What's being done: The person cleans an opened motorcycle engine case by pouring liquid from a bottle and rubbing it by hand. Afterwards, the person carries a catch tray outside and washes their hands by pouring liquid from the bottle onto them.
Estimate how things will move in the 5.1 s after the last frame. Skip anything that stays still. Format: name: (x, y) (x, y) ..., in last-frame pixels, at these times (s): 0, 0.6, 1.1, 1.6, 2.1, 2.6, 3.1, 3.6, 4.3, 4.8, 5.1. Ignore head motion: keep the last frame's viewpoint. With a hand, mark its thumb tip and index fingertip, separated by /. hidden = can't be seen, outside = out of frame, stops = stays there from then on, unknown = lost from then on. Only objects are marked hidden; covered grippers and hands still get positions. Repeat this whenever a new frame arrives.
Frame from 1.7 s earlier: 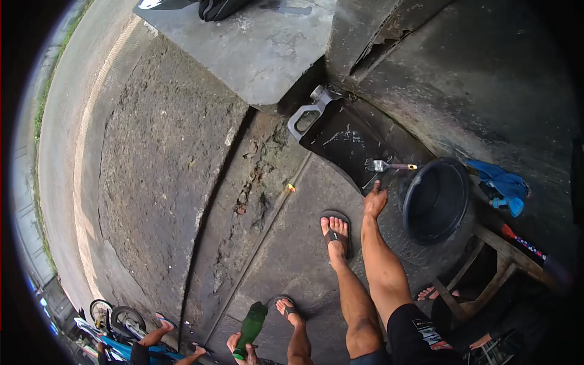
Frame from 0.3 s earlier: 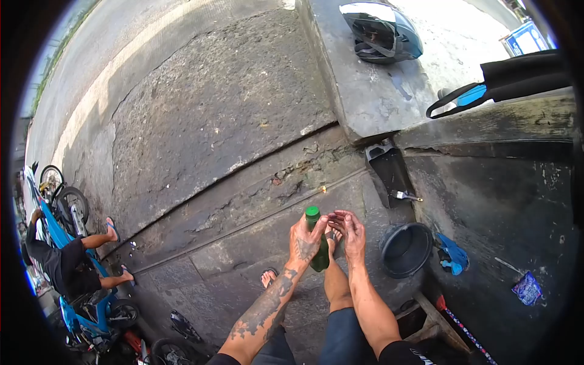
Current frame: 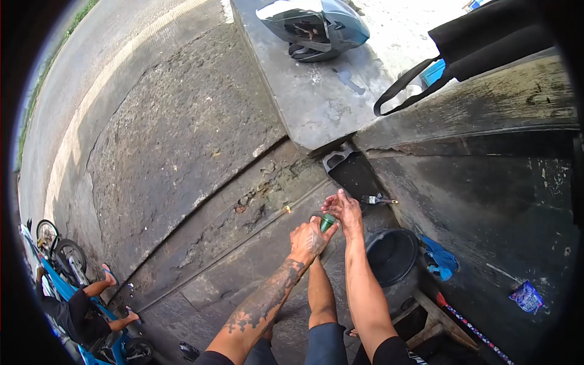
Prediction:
green plastic bottle: (322, 230) (355, 228) (361, 221) (358, 215) (357, 215) (354, 216) (353, 216) (361, 221) (356, 216) stops
left hand: (337, 226)/(319, 226) (369, 215)/(358, 222) (371, 205)/(360, 215) (369, 200)/(355, 206) (370, 202)/(356, 208) (361, 203)/(352, 207) (363, 201)/(353, 209) (371, 207)/(360, 213) (363, 204)/(356, 207) stops
right hand: (343, 190)/(330, 199) (359, 172)/(358, 183) (354, 172)/(358, 183) (354, 175)/(355, 180) (354, 180)/(354, 185) (354, 180)/(353, 186) (357, 180)/(356, 187) (355, 183)/(355, 190) (357, 190)/(358, 196) (359, 190)/(358, 187) (364, 193)/(356, 176)

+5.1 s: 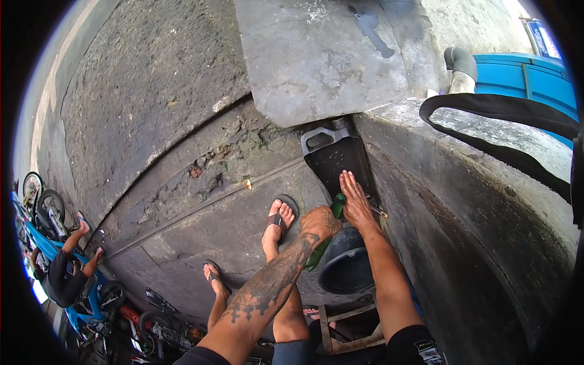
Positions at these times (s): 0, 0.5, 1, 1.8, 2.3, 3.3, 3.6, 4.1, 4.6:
green plastic bottle: (324, 235) (327, 240) (332, 236) (344, 221) (395, 254) (399, 255) (392, 258) (392, 252) (396, 243)
left hand: (336, 224)/(327, 220) (338, 232)/(330, 226) (343, 227)/(335, 219) (352, 187)/(351, 203) (336, 173)/(365, 193) (361, 196)/(365, 175) (356, 198)/(365, 178) (345, 197)/(357, 179) (347, 199)/(358, 179)
right hand: (346, 198)/(342, 173) (343, 199)/(344, 175) (339, 200)/(340, 178) (337, 234)/(358, 210) (398, 274)/(411, 257) (403, 272)/(415, 256) (395, 275)/(411, 255) (395, 271)/(411, 253) (401, 261)/(410, 243)

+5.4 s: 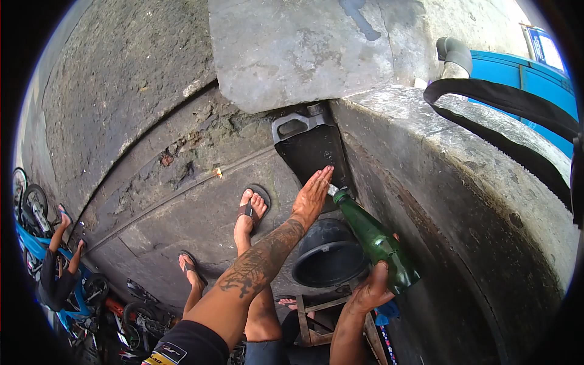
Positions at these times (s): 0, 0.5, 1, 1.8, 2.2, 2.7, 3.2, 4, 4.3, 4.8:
green plastic bottle: (379, 242) (377, 261) (372, 267) (372, 251) (370, 249) (304, 215) (294, 245) (276, 235) stops
left hand: (321, 193)/(331, 173) (330, 179)/(320, 189) (318, 161)/(342, 169) (316, 176)/(342, 180) (320, 181)/(342, 190) (331, 203)/(321, 197) (306, 247)/(295, 223) (286, 236)/(275, 214) (282, 226)/(278, 213) (284, 224)/(279, 211)
right hand: (382, 263)/(397, 245) (382, 281)/(395, 264) (377, 290)/(390, 269) (373, 266)/(387, 256) (371, 263)/(385, 253) (342, 224)/(340, 213) (317, 157)/(310, 174) (311, 172)/(308, 188) (308, 176)/(306, 190) (312, 182)/(314, 187)

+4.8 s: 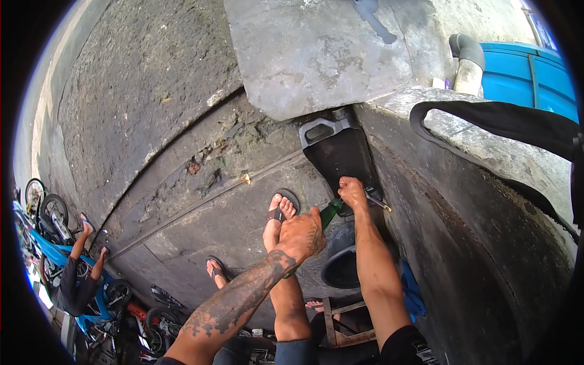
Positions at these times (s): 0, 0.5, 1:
green plastic bottle: (309, 237) (318, 228) (307, 224)
left hand: (316, 226)/(311, 213) (322, 223)/(318, 208) (324, 218)/(325, 205)
right hand: (340, 185)/(343, 189) (346, 172)/(345, 185) (352, 185)/(345, 195)

